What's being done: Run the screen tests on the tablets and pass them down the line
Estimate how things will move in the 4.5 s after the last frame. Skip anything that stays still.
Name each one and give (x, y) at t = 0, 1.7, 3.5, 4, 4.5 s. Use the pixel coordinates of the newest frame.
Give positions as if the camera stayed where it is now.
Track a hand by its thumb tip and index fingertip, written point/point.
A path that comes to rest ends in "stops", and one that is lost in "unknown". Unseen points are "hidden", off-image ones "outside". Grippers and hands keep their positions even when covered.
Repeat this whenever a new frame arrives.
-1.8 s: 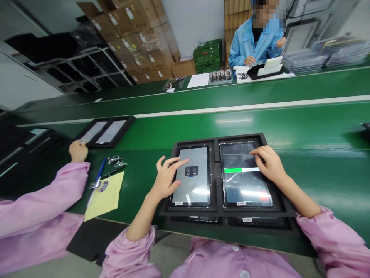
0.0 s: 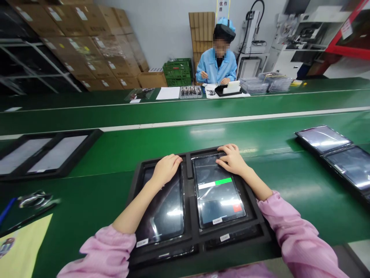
black foam tray with two tablets: (190, 198) (190, 198) hidden hidden (202, 218)
black foam tray with two tablets: (200, 247) (200, 247) (254, 204) (291, 185) (333, 182)
right hand: (215, 159)/(217, 163) (212, 153)/(220, 152) outside/(354, 275) (281, 215)/(281, 211) (317, 195)/(312, 193)

